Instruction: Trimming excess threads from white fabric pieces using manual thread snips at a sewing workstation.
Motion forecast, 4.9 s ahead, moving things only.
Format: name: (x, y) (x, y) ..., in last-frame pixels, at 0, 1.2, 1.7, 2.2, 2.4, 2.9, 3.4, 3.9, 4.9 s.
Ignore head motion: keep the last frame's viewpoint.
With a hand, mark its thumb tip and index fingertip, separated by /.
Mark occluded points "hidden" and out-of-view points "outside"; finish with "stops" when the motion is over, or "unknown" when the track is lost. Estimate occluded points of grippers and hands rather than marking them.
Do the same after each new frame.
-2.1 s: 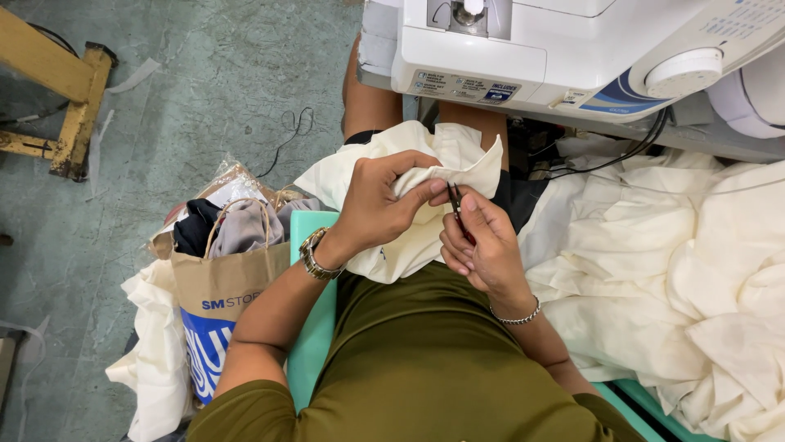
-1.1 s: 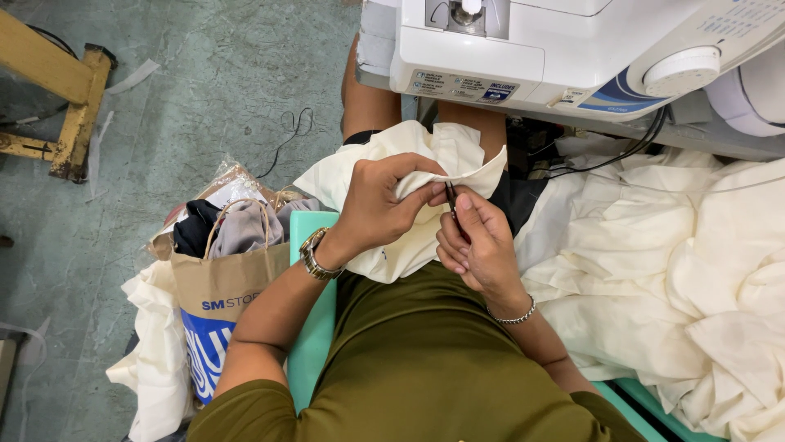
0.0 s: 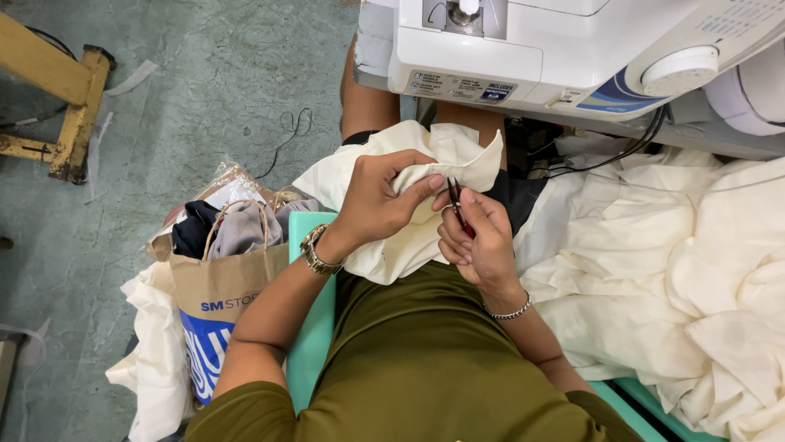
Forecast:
red thread snips: (459, 206) (450, 208) (450, 202) (451, 200) (452, 203) (454, 199) (455, 198) (455, 197) (475, 203)
right hand: (467, 191)/(436, 205) (457, 192)/(431, 211) (459, 192)/(436, 217) (458, 192)/(442, 220) (460, 192)/(437, 215) (462, 190)/(440, 212) (465, 189)/(445, 215) (463, 190)/(447, 218) (484, 197)/(458, 210)

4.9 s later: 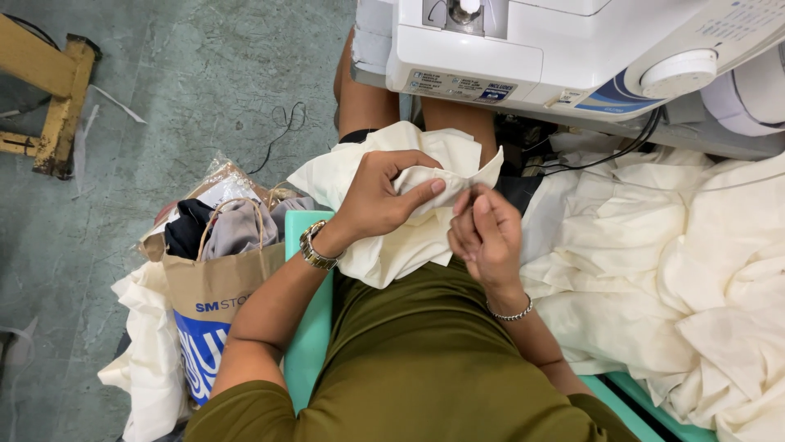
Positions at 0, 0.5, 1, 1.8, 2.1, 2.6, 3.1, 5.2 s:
white fabric piece: (402, 201) (399, 203) (394, 201) (451, 216) (422, 193) (411, 193) (391, 214) hidden
red thread snips: (473, 203) (486, 189) (494, 185) (550, 244) (596, 223) (514, 192) (427, 158) (432, 175)
left hand: (443, 180)/(450, 172) (454, 193)/(464, 198) (447, 182)/(453, 169) outside/(680, 435) (676, 361)/(670, 333) (536, 211)/(521, 214) (447, 149)/(447, 162) (437, 155)/(423, 188)
right hand: (483, 197)/(456, 209) (467, 189)/(460, 192) (479, 177)/(477, 151) (549, 264)/(523, 217) (601, 284)/(554, 227) (580, 239)/(534, 179) (394, 222)/(391, 185) unknown

